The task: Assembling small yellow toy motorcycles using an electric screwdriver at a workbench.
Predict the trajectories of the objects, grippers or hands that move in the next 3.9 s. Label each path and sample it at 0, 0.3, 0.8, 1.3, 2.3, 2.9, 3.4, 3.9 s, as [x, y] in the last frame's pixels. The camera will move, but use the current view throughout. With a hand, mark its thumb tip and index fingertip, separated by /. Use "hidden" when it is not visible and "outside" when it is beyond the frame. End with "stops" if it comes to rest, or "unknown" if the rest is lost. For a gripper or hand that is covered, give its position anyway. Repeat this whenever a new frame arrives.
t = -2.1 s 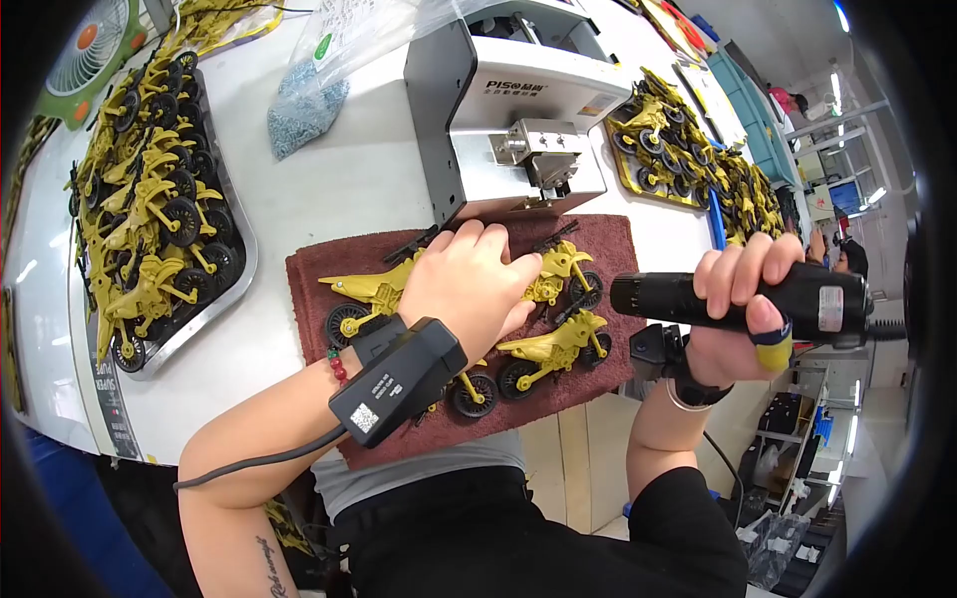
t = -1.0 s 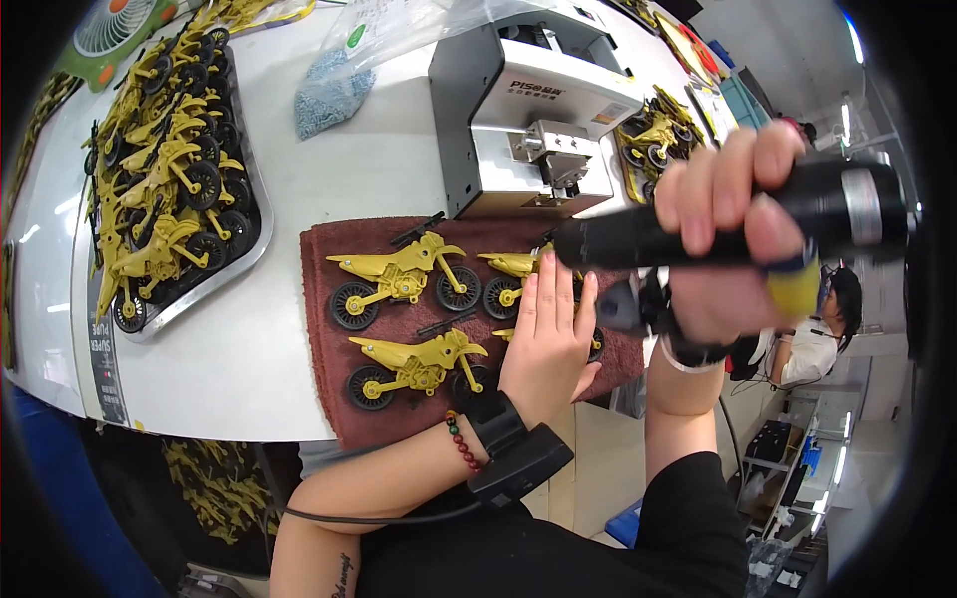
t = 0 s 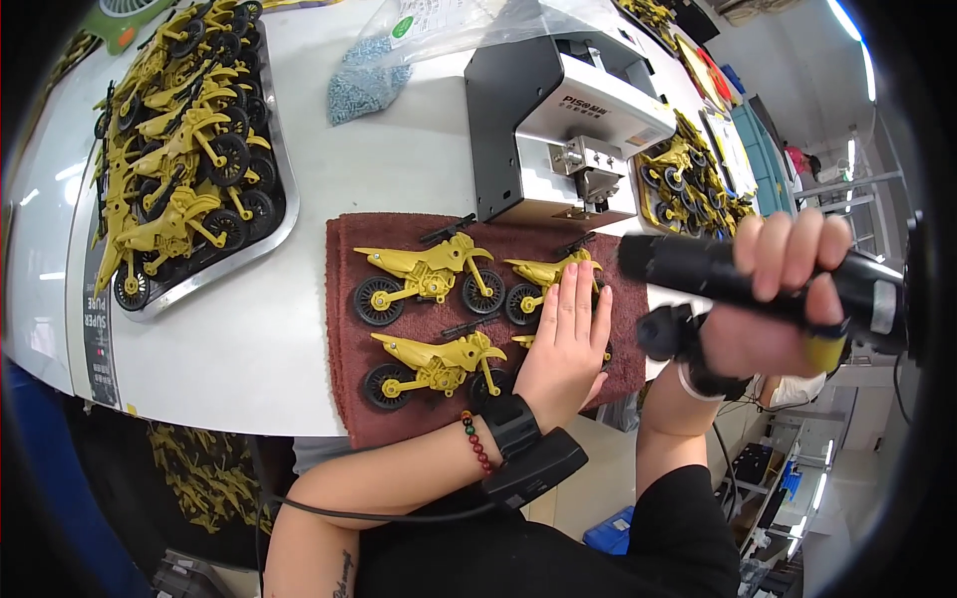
black electric screwdriver: [755, 277] [741, 188] [701, 251] [691, 242] [748, 239] [812, 196] [777, 196] [757, 202]
right hand: [824, 299]/[829, 265] [777, 164]/[780, 137] [704, 252]/[730, 209] [690, 241]/[716, 201] [836, 223]/[825, 203] [869, 216]/[857, 199] [836, 174]/[833, 155] [784, 175]/[779, 150]

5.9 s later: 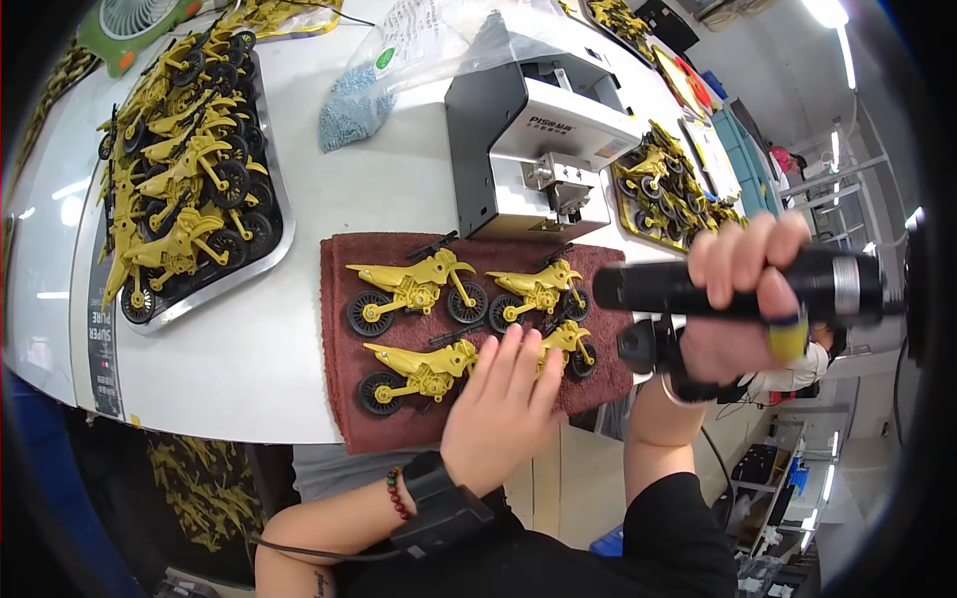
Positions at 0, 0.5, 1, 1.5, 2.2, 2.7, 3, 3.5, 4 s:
black electric screwdriver: [740, 289] [717, 392] [693, 389] [757, 230] [724, 337] [694, 341] [758, 285] [732, 245] [722, 379]
left hand: [553, 414]/[559, 355] [531, 382]/[536, 350] [530, 383]/[543, 348] [530, 377]/[545, 346] [531, 376]/[543, 348] [529, 373]/[541, 348] [533, 376]/[547, 348] stops
right hand: [776, 278]/[783, 246] [736, 423]/[751, 379] [691, 417]/[712, 374] [813, 224]/[806, 198] [749, 348]/[759, 309] [692, 346]/[710, 315] [820, 285]/[820, 255] [760, 231]/[765, 209] [739, 386]/[754, 360]

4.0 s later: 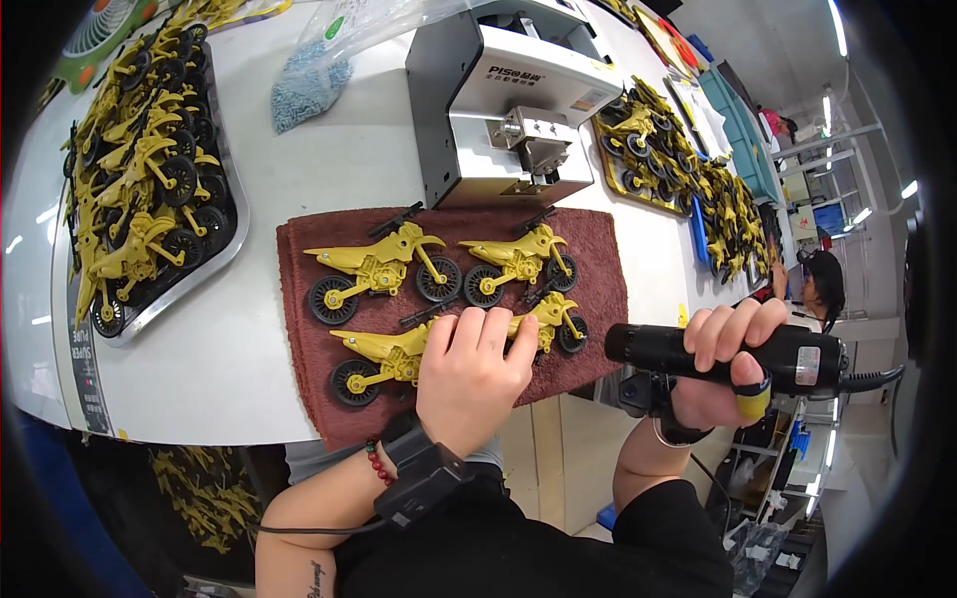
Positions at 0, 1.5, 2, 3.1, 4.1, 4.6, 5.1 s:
black electric screwdriver: [725, 354] [706, 286] [715, 302] [701, 257] [660, 376] [733, 164] [694, 215]
left hand: [517, 358]/[527, 323] [559, 385]/[567, 312] [561, 360]/[572, 315] [570, 357]/[571, 318] [573, 349]/[570, 313] [566, 354]/[567, 316] [568, 354]/[568, 317]
right hand: [745, 363]/[760, 333] [711, 286]/[724, 234] [756, 291]/[751, 247] [748, 264]/[751, 207] [658, 430]/[684, 362] [773, 135]/[770, 109] [735, 213]/[735, 169]

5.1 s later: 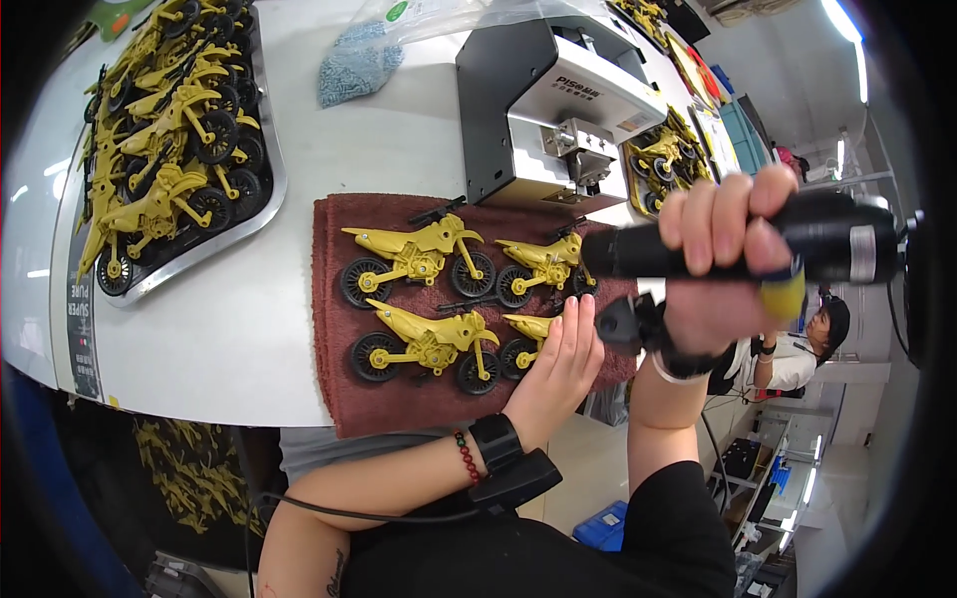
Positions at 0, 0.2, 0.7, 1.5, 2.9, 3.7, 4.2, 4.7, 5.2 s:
black electric screwdriver: [740, 244] [720, 313] [695, 314] [679, 341] [658, 341] stops
yellow toy motorcycle: [532, 332] [532, 332] [532, 332] [532, 332] [203, 450] hidden hidden hidden hidden
yellow toy motorcycle: hidden hidden hidden hidden hidden [158, 134] [197, 123] [199, 123] [187, 109]
yellow toy motorcycle: [156, 208] [156, 208] [156, 208] [156, 208] [156, 208] [156, 208] [194, 185] [184, 181] [162, 172]
left hand: [586, 365]/[591, 328] [581, 382]/[594, 339] [579, 381]/[586, 361] [601, 387]/[622, 331] [235, 485]/[170, 406] [143, 268]/[99, 144] [192, 217]/[185, 75] [191, 208]/[177, 91] [182, 204]/[174, 90]
right hand: [776, 246]/[777, 208] [728, 339]/[740, 280] [654, 342]/[679, 286] [720, 328]/[716, 315] [705, 335]/[700, 324] [704, 332]/[698, 317] unknown

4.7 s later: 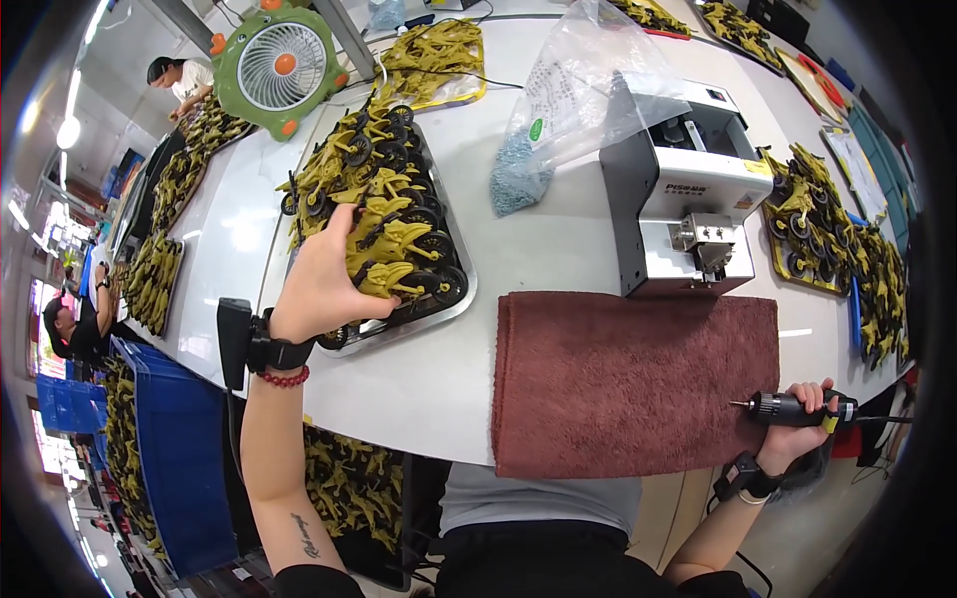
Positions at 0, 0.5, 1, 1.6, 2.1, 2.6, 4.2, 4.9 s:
black electric screwdriver: [800, 408] [798, 410] [799, 413] [794, 413] [793, 413] [803, 460] hidden [794, 478]
yellow toy motorcycle: [392, 239] [382, 235] [460, 245] [650, 307] [749, 324] [734, 325] stops
yellow toy motorcycle: hidden hidden [530, 321] [657, 395] [649, 345] [649, 345] [650, 327] [629, 332]
yellow toy motorcycle: hidden hidden [453, 281] [646, 345] [755, 352] [744, 402] [727, 403] [727, 403]
yellow toy motorcycle: [386, 280] [369, 278] [440, 316] [622, 390] [736, 373] [717, 409] [702, 422] [705, 422]
left hand: [393, 298]/[367, 213] [388, 300]/[366, 217] [467, 360]/[453, 234] [644, 412]/[639, 291] [720, 385]/[747, 323] [724, 427]/[736, 375] [634, 345]/[641, 300] [675, 442]/[712, 408]
right hand: [832, 401]/[830, 384] [832, 400]/[830, 381] [833, 404]/[831, 384] [831, 405]/[830, 384] [829, 409]/[827, 386] [835, 466]/[840, 434] unknown

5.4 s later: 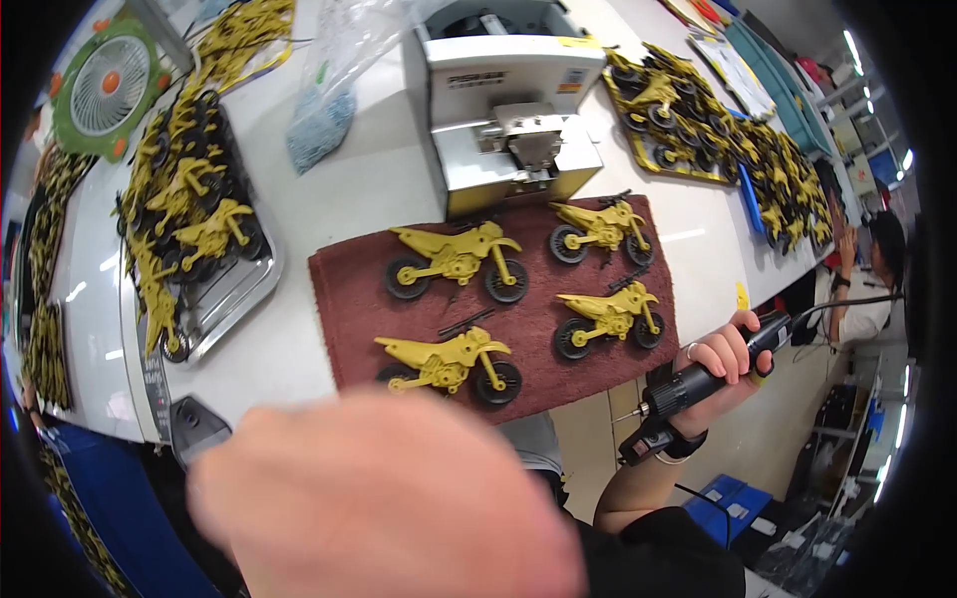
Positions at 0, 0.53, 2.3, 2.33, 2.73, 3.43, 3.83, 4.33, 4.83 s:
black electric screwdriver: [718, 369] [721, 369] [709, 371] [714, 377] [780, 313] [690, 83] [596, 212] [544, 231] [722, 160]
left hand: [494, 454]/[493, 445] [608, 553]/[614, 522] outside [159, 520]/[220, 552] [453, 279]/[459, 234] [472, 285]/[468, 250] stops
right hand: [767, 360]/[761, 328] [764, 354]/[756, 326] [764, 360]/[753, 330] [763, 359]/[752, 329] [846, 300]/[835, 240] [672, 30]/[664, 22] [576, 205]/[608, 160] [472, 254]/[536, 193] [793, 107]/[766, 56]

